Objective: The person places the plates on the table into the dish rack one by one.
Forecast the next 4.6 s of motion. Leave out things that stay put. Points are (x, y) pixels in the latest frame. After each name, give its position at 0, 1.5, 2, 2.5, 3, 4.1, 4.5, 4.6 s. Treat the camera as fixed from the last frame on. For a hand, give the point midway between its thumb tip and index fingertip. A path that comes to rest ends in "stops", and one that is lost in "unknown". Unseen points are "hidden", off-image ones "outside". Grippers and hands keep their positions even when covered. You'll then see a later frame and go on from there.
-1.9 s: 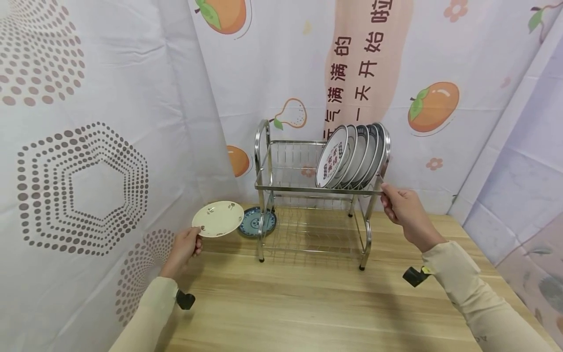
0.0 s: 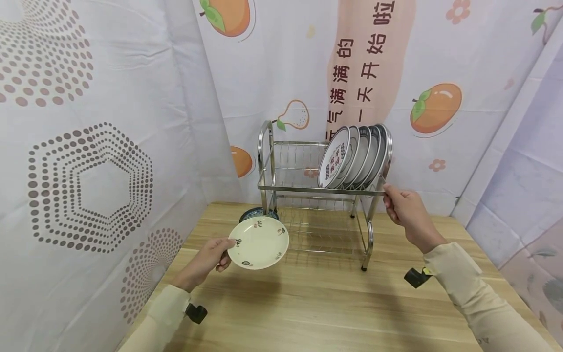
cream plate with small motifs: (258, 242) (281, 254) (283, 254) (288, 256) (296, 255) (302, 254) (302, 244) (303, 240)
left hand: (232, 249) (254, 257) (257, 256) (261, 258) (249, 238) (256, 189) stops
right hand: (385, 196) (339, 250) (313, 267) (313, 270) (320, 267) (328, 265) (329, 253) (329, 249)

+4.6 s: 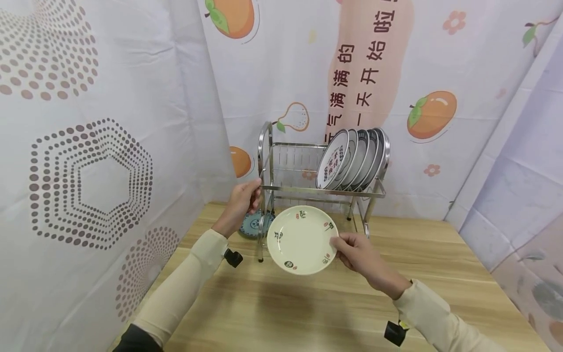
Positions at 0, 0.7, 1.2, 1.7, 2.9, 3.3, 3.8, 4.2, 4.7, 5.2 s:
cream plate with small motifs: (303, 240) (308, 212) (312, 194) (317, 176) (323, 152) (322, 156) (317, 155) (311, 159) (309, 162) (311, 165)
right hand: (328, 249) (335, 218) (340, 201) (342, 182) (341, 160) (334, 162) (327, 161) (319, 163) (315, 167) (318, 172)

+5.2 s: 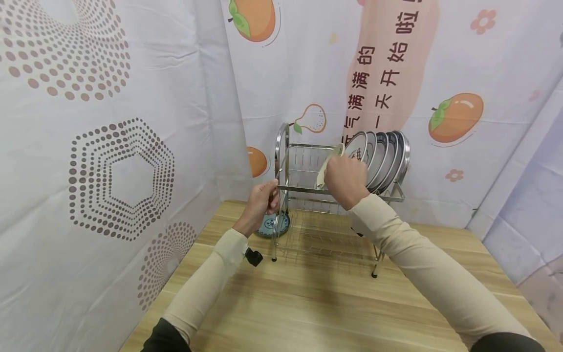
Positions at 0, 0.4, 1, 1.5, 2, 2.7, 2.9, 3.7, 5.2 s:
left hand: (272, 190) (272, 191) (272, 190) (272, 191) (272, 191) (272, 191) (272, 191) (272, 190) (255, 201)
right hand: (335, 174) (336, 176) (337, 178) (342, 178) (359, 177) (396, 184) (406, 185) (409, 200) (401, 200)

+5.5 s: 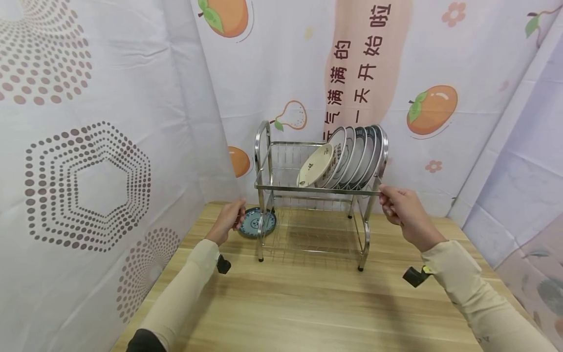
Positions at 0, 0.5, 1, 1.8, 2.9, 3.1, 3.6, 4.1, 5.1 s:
blue floral plate: (257, 222) (257, 222) (257, 222) (257, 222) (251, 223) (249, 220) (242, 219) (235, 220) (224, 227)
left hand: (241, 208) (239, 219) (238, 228) (237, 232) (233, 232) (230, 231) (224, 229) (215, 231) (200, 240)

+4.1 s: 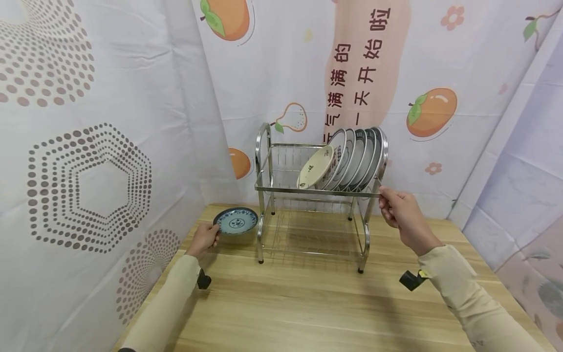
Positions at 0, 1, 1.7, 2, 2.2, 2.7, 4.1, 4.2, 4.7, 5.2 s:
blue floral plate: (236, 221) (225, 228) (224, 234) (226, 234) (229, 235) (240, 240) (275, 257) (277, 258) (283, 259) (288, 261)
left hand: (215, 233) (201, 242) (197, 247) (198, 247) (199, 248) (210, 251) (246, 260) (247, 260) (252, 260) (258, 261)
right hand: (380, 198) (380, 198) (380, 199) (381, 199) (381, 199) (381, 199) (382, 198) (383, 198) (357, 230) (325, 264)

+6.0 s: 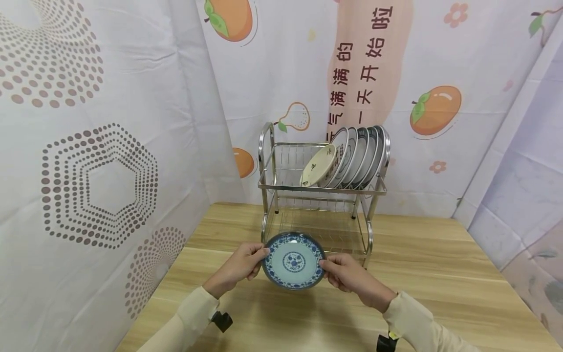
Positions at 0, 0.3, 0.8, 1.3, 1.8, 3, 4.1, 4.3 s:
blue floral plate: (294, 260) (296, 258) (303, 258) (305, 262) (307, 264) (314, 234) (316, 185) (315, 178)
left hand: (264, 260) (265, 257) (249, 230) (252, 197) (259, 187) stops
right hand: (320, 273) (322, 270) (327, 269) (333, 272) (335, 274) (345, 241) (350, 192) (346, 185)

